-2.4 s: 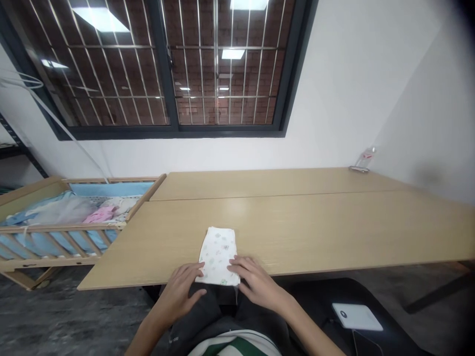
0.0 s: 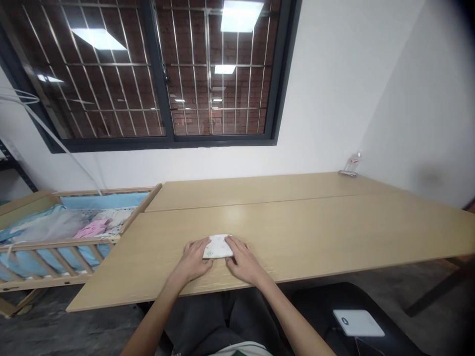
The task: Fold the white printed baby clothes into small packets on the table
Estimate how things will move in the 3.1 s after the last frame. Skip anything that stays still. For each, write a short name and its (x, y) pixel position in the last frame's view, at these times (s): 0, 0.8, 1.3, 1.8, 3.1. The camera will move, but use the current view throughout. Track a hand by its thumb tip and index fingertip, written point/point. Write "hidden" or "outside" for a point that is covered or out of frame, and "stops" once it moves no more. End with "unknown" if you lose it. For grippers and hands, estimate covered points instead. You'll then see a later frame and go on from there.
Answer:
white printed baby pants: (217, 246) (215, 231) stops
left hand: (210, 258)/(211, 240) (206, 234)/(200, 228) (208, 242)/(204, 236) (232, 258)/(225, 241) (208, 232)/(202, 238)
right hand: (228, 258)/(226, 237) (220, 217)/(225, 208) (216, 220)/(218, 212) (204, 254)/(194, 246) (218, 222)/(219, 218)

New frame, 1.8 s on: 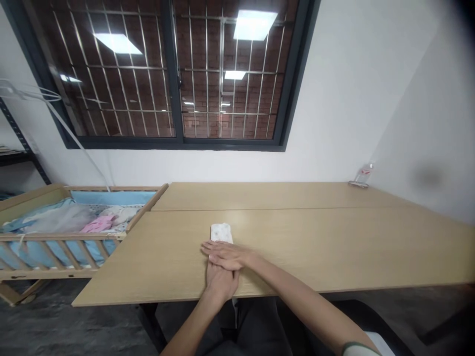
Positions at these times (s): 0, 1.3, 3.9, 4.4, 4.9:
white printed baby pants: hidden hidden outside outside (171, 275)
left hand: (237, 265)/(231, 247) (214, 236)/(207, 242) unknown
right hand: (209, 259)/(200, 249) (224, 226)/(224, 223) (166, 346)/(155, 341) (159, 342)/(147, 342) (228, 243)/(224, 234)

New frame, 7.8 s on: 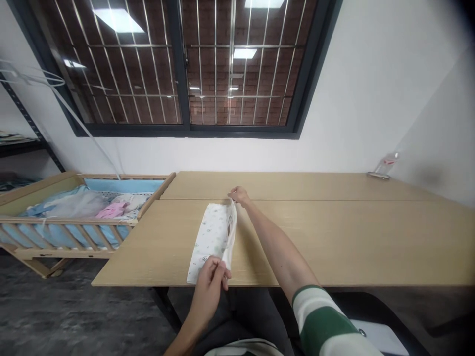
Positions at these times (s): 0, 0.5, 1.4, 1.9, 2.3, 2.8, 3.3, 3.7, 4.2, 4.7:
white printed baby pants: (213, 237) (209, 246) (212, 235) (215, 245) (234, 236) (235, 225) (238, 231) (237, 223) (238, 225) (235, 222)
left hand: (224, 259)/(225, 272) (190, 272)/(193, 287) (212, 295)/(214, 274) unknown
right hand: (229, 196)/(231, 192) (210, 201)/(212, 197) (196, 271)/(184, 255) (214, 213)/(210, 206) (229, 207)/(222, 201) (245, 261)/(237, 249) (253, 261)/(245, 256) (242, 206)/(240, 204) (239, 208)/(237, 207) (237, 206)/(235, 201)

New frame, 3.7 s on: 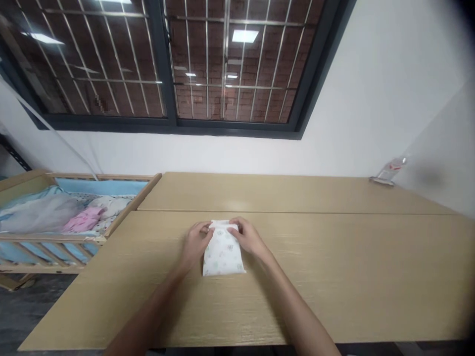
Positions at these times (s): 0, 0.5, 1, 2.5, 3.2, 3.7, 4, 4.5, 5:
white printed baby pants: (223, 250) (226, 248) (222, 246) (224, 243) (223, 237) stops
left hand: (212, 228)/(212, 225) (219, 232)/(220, 225) (234, 289)/(229, 266) (210, 254)/(210, 255) (211, 239)/(213, 239) (209, 235)/(207, 231) (211, 234)/(205, 221) (222, 248)/(218, 226) (219, 251)/(214, 227)
right hand: (230, 228)/(229, 224) (228, 224)/(226, 222) (225, 225)/(223, 218) (239, 268)/(227, 241) (233, 238)/(230, 239) (233, 229)/(236, 225) (230, 229)/(236, 214) (219, 238)/(220, 223) (225, 237)/(227, 220)

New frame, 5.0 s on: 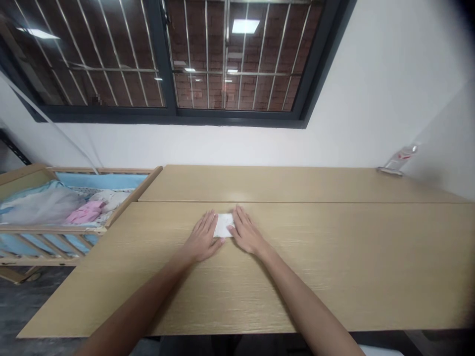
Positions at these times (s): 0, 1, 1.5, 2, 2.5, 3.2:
white printed baby pants: (223, 225) (226, 222) (221, 234) (221, 236) (219, 229) (218, 234)
left hand: (223, 240)/(218, 217) (216, 223)/(217, 219) (213, 229)/(211, 225) (214, 234)/(210, 226) (234, 261)/(235, 248) (235, 258)/(226, 244)
right hand: (229, 226)/(231, 210) (234, 218)/(236, 209) (230, 223)/(234, 211) (228, 220)/(232, 214) (215, 246)/(203, 234) (220, 223)/(215, 211)

